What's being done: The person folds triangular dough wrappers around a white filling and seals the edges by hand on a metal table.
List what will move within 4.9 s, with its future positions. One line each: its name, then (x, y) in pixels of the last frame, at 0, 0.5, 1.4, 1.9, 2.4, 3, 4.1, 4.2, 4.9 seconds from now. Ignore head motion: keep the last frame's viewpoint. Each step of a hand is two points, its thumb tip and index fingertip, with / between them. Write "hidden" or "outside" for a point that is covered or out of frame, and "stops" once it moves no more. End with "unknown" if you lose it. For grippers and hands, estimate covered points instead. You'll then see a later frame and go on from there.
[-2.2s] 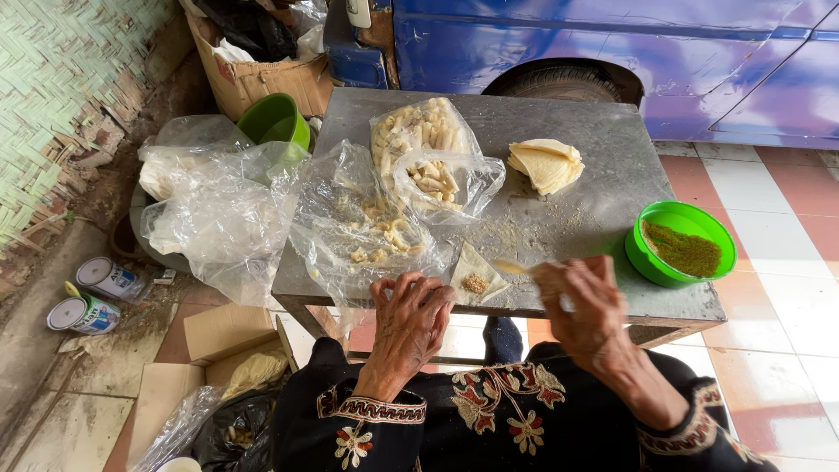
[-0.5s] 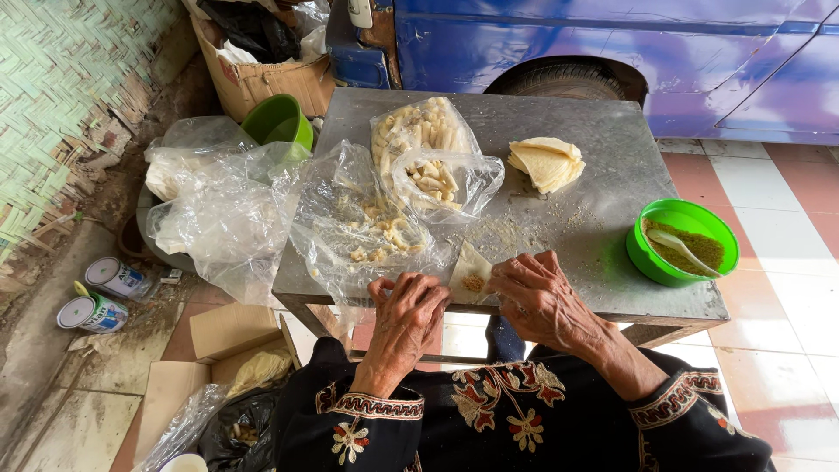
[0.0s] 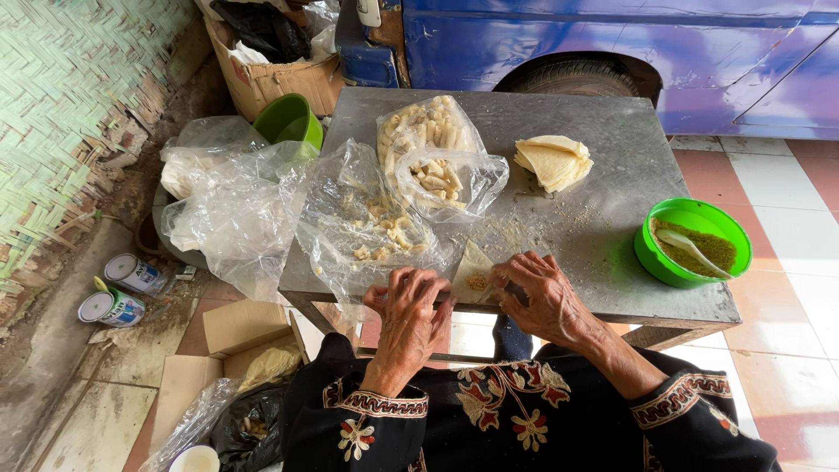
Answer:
left hand: (451, 305)/(447, 284) (459, 295)/(457, 287) (475, 297)/(477, 287) (477, 311)/(480, 294) (476, 312)/(481, 292) (477, 312)/(481, 294) (477, 313)/(484, 298) (477, 313)/(485, 298) (474, 295)/(474, 277)
right hand: (502, 295)/(496, 275) (510, 290)/(497, 272) (504, 290)/(492, 264) (509, 297)/(511, 280) (504, 287)/(513, 269) (505, 287)/(508, 274) (500, 296)/(491, 277) stops

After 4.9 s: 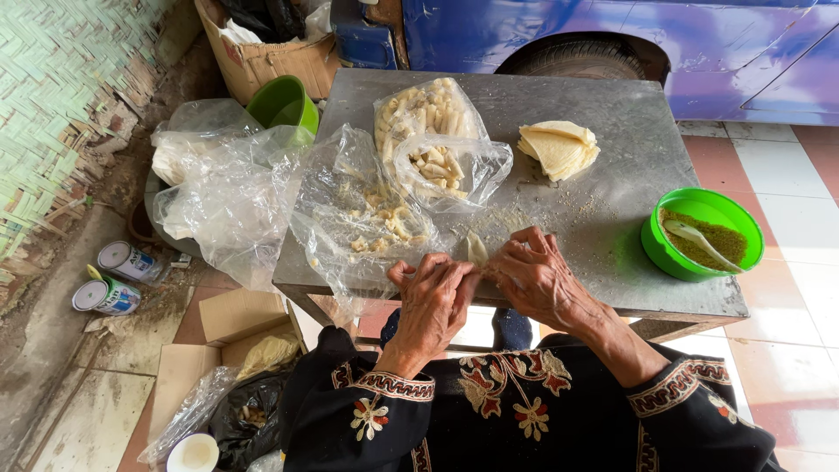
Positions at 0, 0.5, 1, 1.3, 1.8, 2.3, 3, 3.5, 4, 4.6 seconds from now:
triangular dough wrapper with filling: (477, 258) (475, 256) (476, 259) (475, 261) (474, 252) (471, 249) (470, 251) (468, 254) (468, 253) (470, 242)
left hand: (473, 286)/(473, 268) (465, 273)/(471, 259) (471, 265)/(473, 253) (468, 282)/(467, 244) (463, 274)/(463, 243) (469, 273)/(469, 263) (467, 268)/(467, 258) (465, 267)/(466, 256) (462, 262)/(466, 252) (446, 269)/(459, 243)
right hand: (494, 277)/(488, 264) (495, 261)/(491, 250) (484, 264)/(486, 256) (487, 266)/(482, 250) (487, 267)/(480, 258) (485, 258)/(480, 248) (483, 264)/(475, 246) (482, 257)/(472, 243) (481, 261)/(474, 246) (494, 257)/(477, 238)

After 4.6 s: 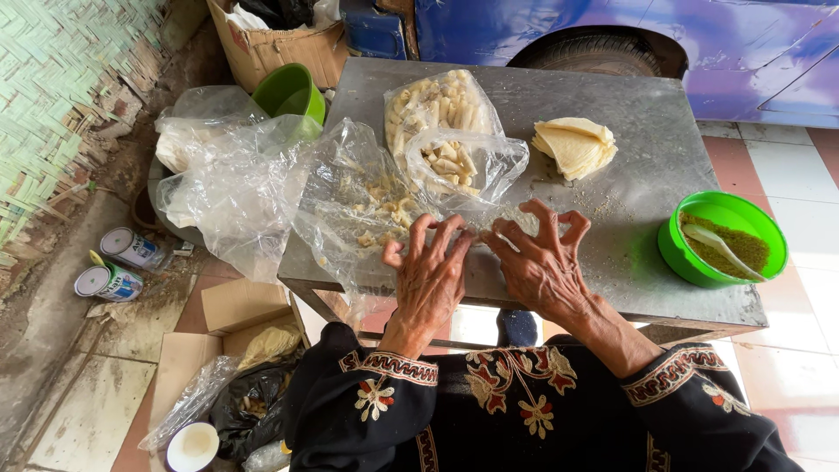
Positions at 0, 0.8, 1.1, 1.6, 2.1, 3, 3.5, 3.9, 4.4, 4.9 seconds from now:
triangular dough wrapper with filling: (478, 237) (475, 241) (478, 254) (478, 252) (491, 222) hidden hidden hidden hidden hidden
small stack of triangular dough wrappers: hidden hidden hidden hidden hidden hidden (572, 139) (575, 135) (599, 126) (503, 253)
left hand: (453, 264)/(467, 238) (458, 258)/(464, 222) (466, 266)/(468, 241) (468, 264)/(463, 244) (466, 263)/(448, 229) (458, 259)/(450, 234) (469, 269)/(464, 247) (471, 270)/(469, 249) (481, 274)/(479, 250) (491, 270)/(494, 267)
right hand: (503, 254)/(486, 234) (481, 255)/(476, 239) (491, 253)/(482, 239) (485, 267)/(476, 244) (499, 236)/(505, 217) (591, 154)/(592, 142) (595, 124)/(595, 123) (586, 155)/(589, 149) (624, 130)/(622, 121) (531, 246)/(529, 233)

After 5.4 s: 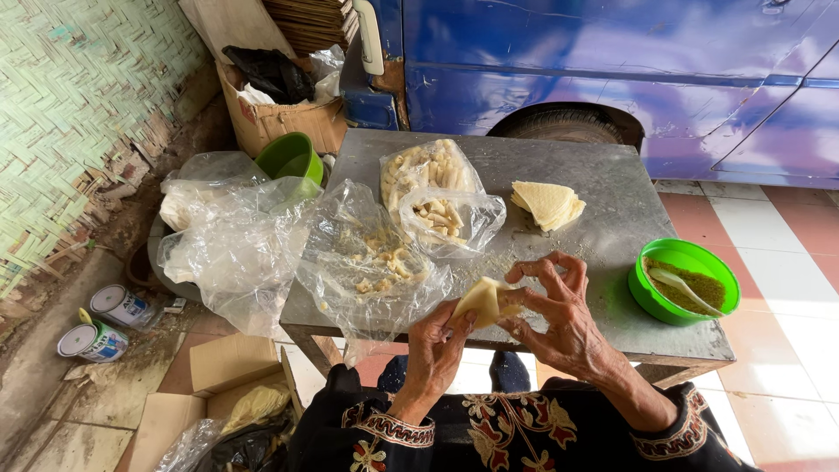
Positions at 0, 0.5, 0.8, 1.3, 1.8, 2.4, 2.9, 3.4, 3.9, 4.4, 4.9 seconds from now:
small stack of triangular dough wrappers: (481, 303) (480, 301) (474, 315) (479, 317) (480, 324) (469, 324) (466, 317) (525, 244) (535, 237) stops
thin triangular dough wrapper: hidden hidden hidden hidden (494, 314) (517, 297) (521, 347) (565, 282) (520, 293) (487, 321) (482, 320)
left hand: (474, 319)/(478, 307) (470, 321)/(438, 295) (489, 336)/(474, 306) (478, 328)/(477, 309) (466, 321)/(475, 312) (465, 322)/(466, 310) (452, 314)/(459, 305) (476, 318)/(459, 283) (481, 326)/(466, 290) (470, 319)/(459, 292) (463, 318)/(458, 301)
right hand: (502, 327)/(502, 302) (508, 316)/(505, 303) (487, 340)/(487, 320) (506, 313)/(490, 312) (512, 312)/(503, 316) (539, 284)/(531, 286) (500, 326)/(490, 313) (554, 248)/(551, 252) (542, 283)/(521, 265) (506, 322)/(502, 310) (508, 326)/(509, 320)

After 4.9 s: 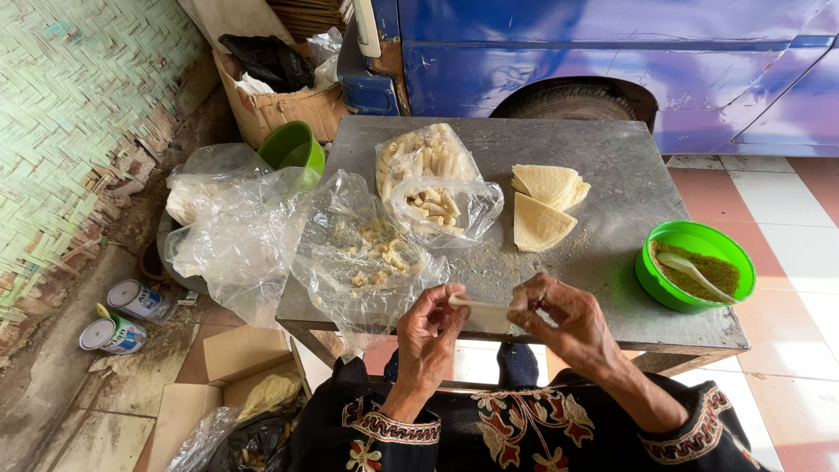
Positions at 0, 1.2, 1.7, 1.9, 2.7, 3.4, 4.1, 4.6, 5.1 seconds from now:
thin triangular dough wrapper: (486, 313) (495, 287) (517, 292) stops
left hand: (467, 311)/(462, 294) (490, 308)/(460, 265) (504, 338)/(491, 313) (508, 339)/(491, 313) (505, 356)/(493, 315) (509, 356)/(493, 318) (508, 358)/(493, 319) (512, 351)/(503, 313) (514, 352)/(502, 316)
right hand: (513, 319)/(514, 313) (522, 300)/(533, 290) (548, 305)/(557, 294) (539, 317)/(534, 303) (429, 249)/(403, 243) (455, 258)/(430, 252) (454, 251)/(435, 249) (547, 273)/(525, 265) (531, 281)/(508, 260)

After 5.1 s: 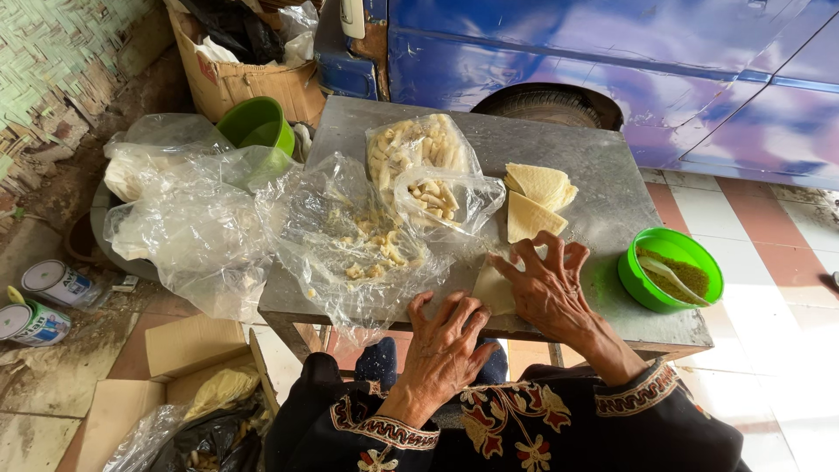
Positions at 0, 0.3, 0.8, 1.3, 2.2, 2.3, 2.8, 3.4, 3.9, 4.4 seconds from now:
pale plastic spoon: (671, 278) (671, 278) (671, 278) (671, 278) (664, 268) (664, 270) (668, 265) (613, 268) (527, 288) (519, 294)
left hand: (497, 350)/(487, 315) (497, 348)/(487, 314) (496, 351)/(487, 313) (506, 350)/(490, 317) (494, 351)/(490, 314) (495, 354)/(491, 315) (492, 353)/(488, 314) (490, 351)/(485, 314) (489, 349)/(480, 313) (481, 332)/(467, 306)
right hand: (515, 280)/(494, 259) (525, 277)/(499, 260) (521, 273)/(495, 250) (526, 293)/(505, 276) (673, 286)/(678, 277) (690, 274)/(690, 269) (684, 267)/(680, 272) (635, 270)/(627, 261) (540, 290)/(539, 271) (549, 313)/(541, 291)

